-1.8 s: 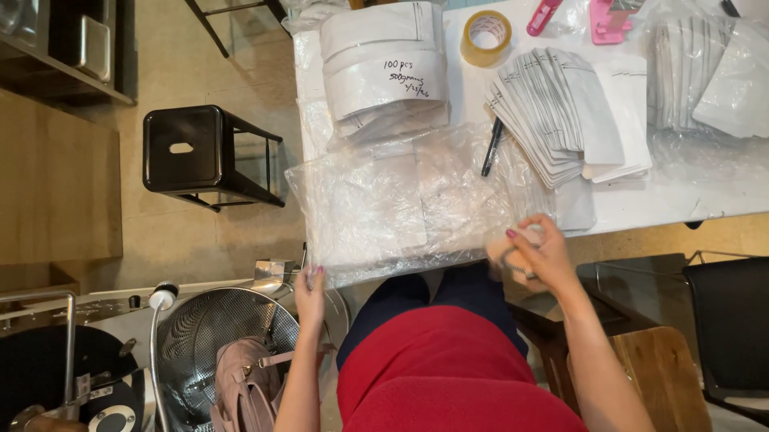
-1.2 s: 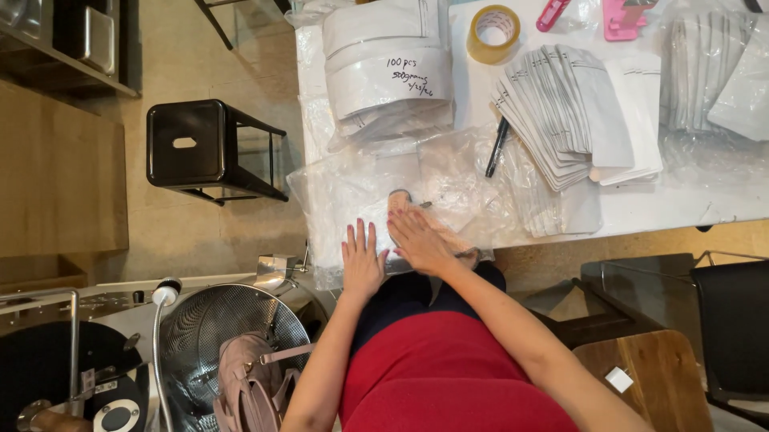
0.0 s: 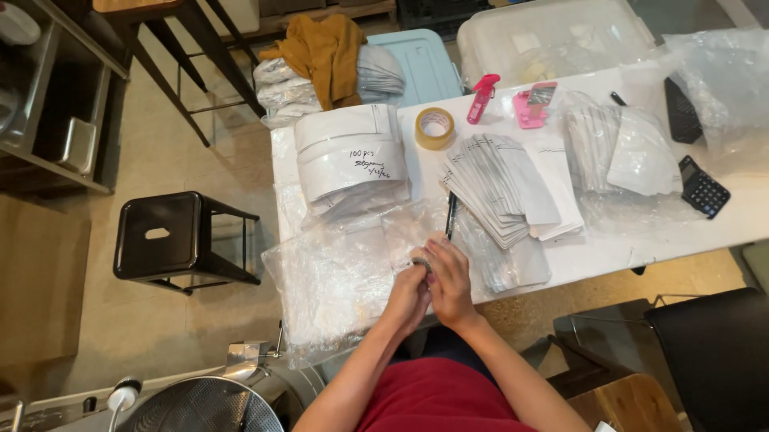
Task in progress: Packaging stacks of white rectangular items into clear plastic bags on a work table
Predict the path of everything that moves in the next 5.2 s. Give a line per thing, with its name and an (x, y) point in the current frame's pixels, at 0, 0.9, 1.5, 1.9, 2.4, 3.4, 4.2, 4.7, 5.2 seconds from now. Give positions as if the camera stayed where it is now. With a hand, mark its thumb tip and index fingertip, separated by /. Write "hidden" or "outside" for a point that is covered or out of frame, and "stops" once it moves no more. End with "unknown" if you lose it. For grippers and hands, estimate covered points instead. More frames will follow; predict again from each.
peach cloth with gray trim: (421, 264) (401, 265) (391, 263) (418, 270) (448, 281) (432, 285) (418, 251) (361, 263) (407, 252)
left hand: (427, 271)/(430, 277) (405, 261)/(413, 264) (392, 253)/(407, 253) (418, 285)/(424, 281) (293, 260)/(273, 260) (255, 259)/(275, 258) (278, 270)/(263, 262) (333, 278)/(320, 255) (344, 280)/(326, 257)
right hand: (429, 276)/(422, 253) (405, 274)/(403, 253) (394, 278)/(391, 251) (431, 253)/(416, 236) (461, 262)/(445, 256) (425, 283)/(425, 264) (388, 264)/(396, 246) (337, 277)/(328, 259) (381, 243)/(386, 219)

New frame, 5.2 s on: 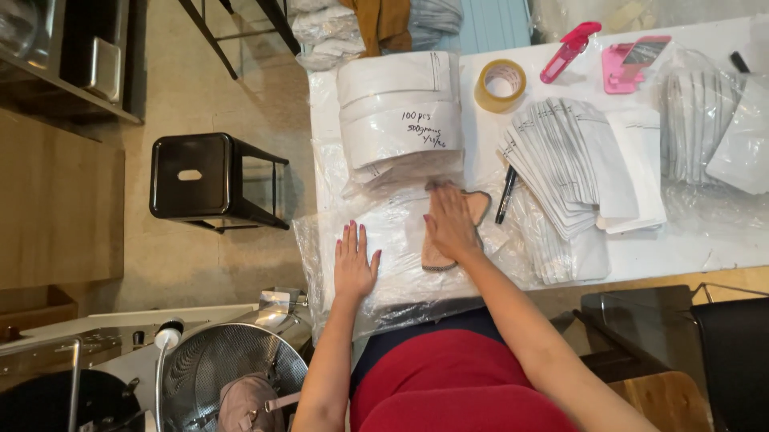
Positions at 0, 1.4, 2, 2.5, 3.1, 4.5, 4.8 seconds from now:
clear plastic bag: (396, 258) (397, 259) (396, 258) (397, 273) (402, 258) (400, 288) (404, 288)
peach cloth with gray trim: (452, 228) (420, 225) (497, 229) (440, 256) (518, 295) (587, 287) (518, 250)
left hand: (381, 251)/(363, 225) (379, 250)/(362, 225) (378, 243)/(363, 221) (497, 285)/(490, 236) (340, 325)/(364, 292) (273, 220)/(260, 209) (304, 206)/(300, 207)
right hand: (424, 216)/(431, 189) (405, 254)/(400, 230) (512, 228)/(504, 227) (479, 235)/(459, 232) (490, 279)/(485, 261) (572, 226)/(556, 228) (501, 225)/(496, 223)

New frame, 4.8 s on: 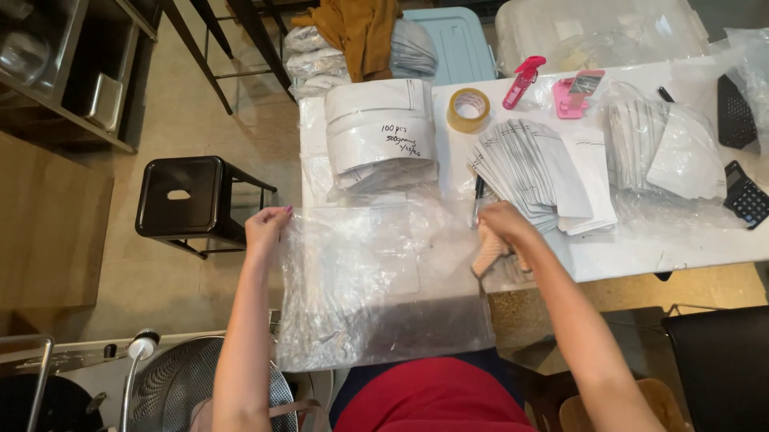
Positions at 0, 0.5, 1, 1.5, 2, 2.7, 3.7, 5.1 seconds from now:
clear plastic bag: (384, 283) (391, 266) (386, 262) (385, 259) (387, 263) (396, 271) (395, 240) (386, 252)
peach cloth with gray trim: (490, 250) (477, 244) (408, 214) (386, 223) (459, 207) (400, 253) (461, 249) (434, 262)
left hand: (292, 209)/(289, 211) (296, 214)/(295, 219) (341, 232)/(338, 212) (356, 244)/(344, 221) (358, 242)/(344, 221) (309, 227)/(297, 230) (304, 210)/(305, 208) (382, 272)/(363, 244)
right hand: (473, 226)/(470, 226) (461, 206)/(478, 204) (386, 230)/(384, 212) (361, 249)/(361, 217) (445, 220)/(442, 196) (382, 272)/(369, 253) (445, 272)/(438, 251) (403, 240)/(414, 231)

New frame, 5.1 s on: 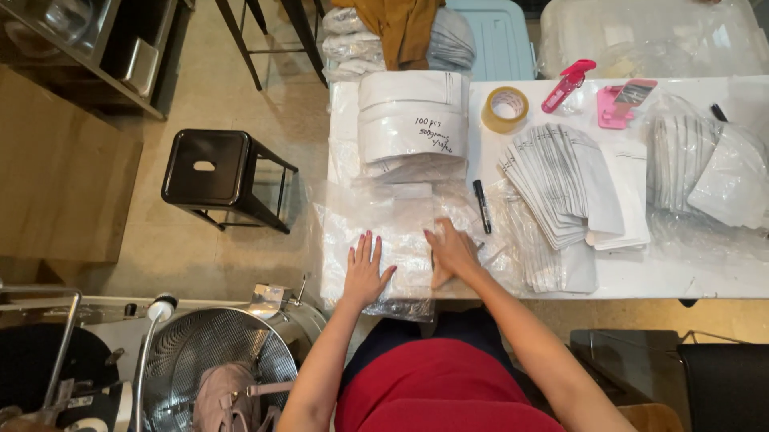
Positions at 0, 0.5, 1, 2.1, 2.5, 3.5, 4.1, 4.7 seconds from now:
clear plastic bag: (402, 246) (409, 246) (398, 229) (393, 234) (396, 234) (449, 193) (443, 259) (430, 255)
peach cloth with gray trim: (449, 262) (439, 252) (482, 201) (481, 251) (492, 252) (554, 228) (555, 296) (381, 253)
left hand: (396, 265)/(380, 236) (397, 265)/(381, 235) (388, 267)/(386, 243) (368, 264)/(368, 247) (331, 241)/(327, 228) (319, 236)/(321, 235) (348, 302)/(359, 299) (390, 307)/(386, 294)
right hand: (421, 236)/(432, 228) (420, 225)/(424, 222) (459, 174)/(474, 142) (463, 264)/(456, 247) (493, 235)/(484, 228) (564, 198)/(568, 193) (540, 284)/(537, 249) (360, 270)/(351, 263)

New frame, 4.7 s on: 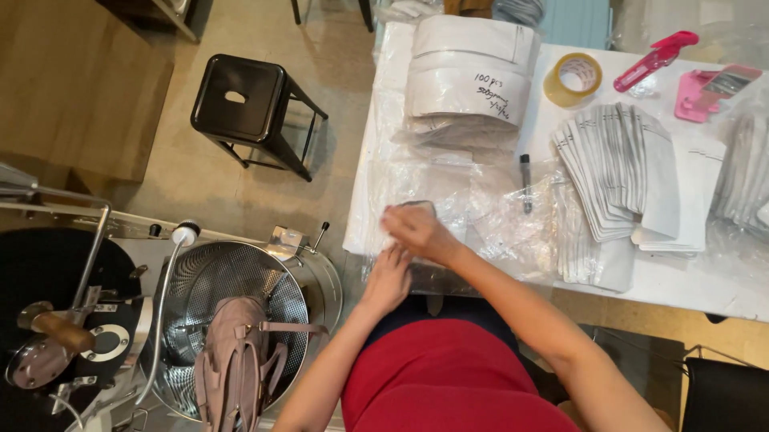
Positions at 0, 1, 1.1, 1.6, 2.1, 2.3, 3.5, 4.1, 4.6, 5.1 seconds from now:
clear plastic bag: (463, 228) (455, 222) (452, 219) (455, 215) (460, 222) (461, 220) (463, 226) (456, 231) (481, 197) (489, 171)
peach cloth with gray trim: (415, 218) (381, 170) (379, 165) (381, 171) (426, 203) (437, 185) (571, 239) (544, 255) (579, 249) (482, 212)
left hand: (409, 274)/(407, 260) (418, 289)/(414, 249) (419, 288)/(414, 247) (418, 286)/(414, 248) (419, 288)/(413, 248) (417, 289)/(412, 247) (425, 241)/(424, 216) (367, 206)/(352, 195) (374, 188)/(376, 190) (402, 190)/(416, 170)
right hand: (390, 232)/(382, 223) (363, 187)/(348, 174) (359, 179)/(347, 169) (361, 172)/(354, 170) (411, 216)/(398, 196) (422, 198)/(410, 180) (536, 242)/(537, 229) (539, 231)/(544, 230) (593, 215)/(595, 209) (473, 202)/(474, 197)

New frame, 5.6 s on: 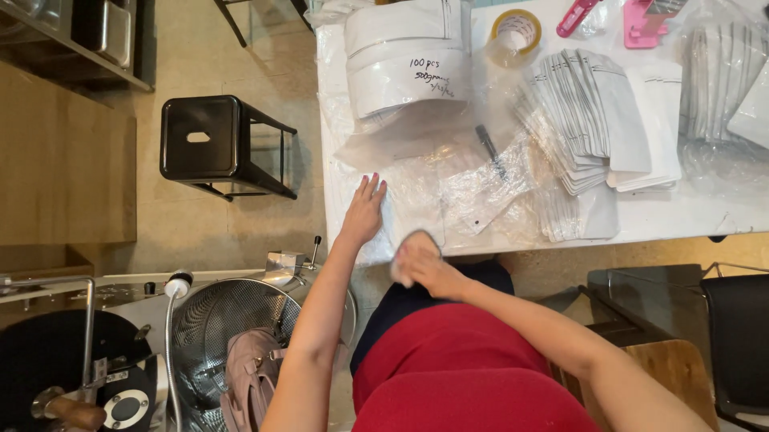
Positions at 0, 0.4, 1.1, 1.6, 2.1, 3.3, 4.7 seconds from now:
clear plastic bag: (442, 166) (440, 167) (437, 174) (446, 174) (517, 154) (648, 107) outside
peach cloth with gray trim: (416, 254) (438, 195) (522, 173) (537, 199) (558, 211) (754, 174) outside
left hand: (376, 202)/(384, 183) (410, 231)/(405, 203) (453, 235)/(447, 204) (465, 221)/(464, 209) (517, 163)/(508, 150) (555, 136)/(545, 140) outside
right hand: (411, 277)/(397, 264) (427, 217)/(415, 200) (537, 178)/(530, 163) (552, 199)/(550, 188) (577, 187)/(563, 188) (759, 127)/(759, 119) outside

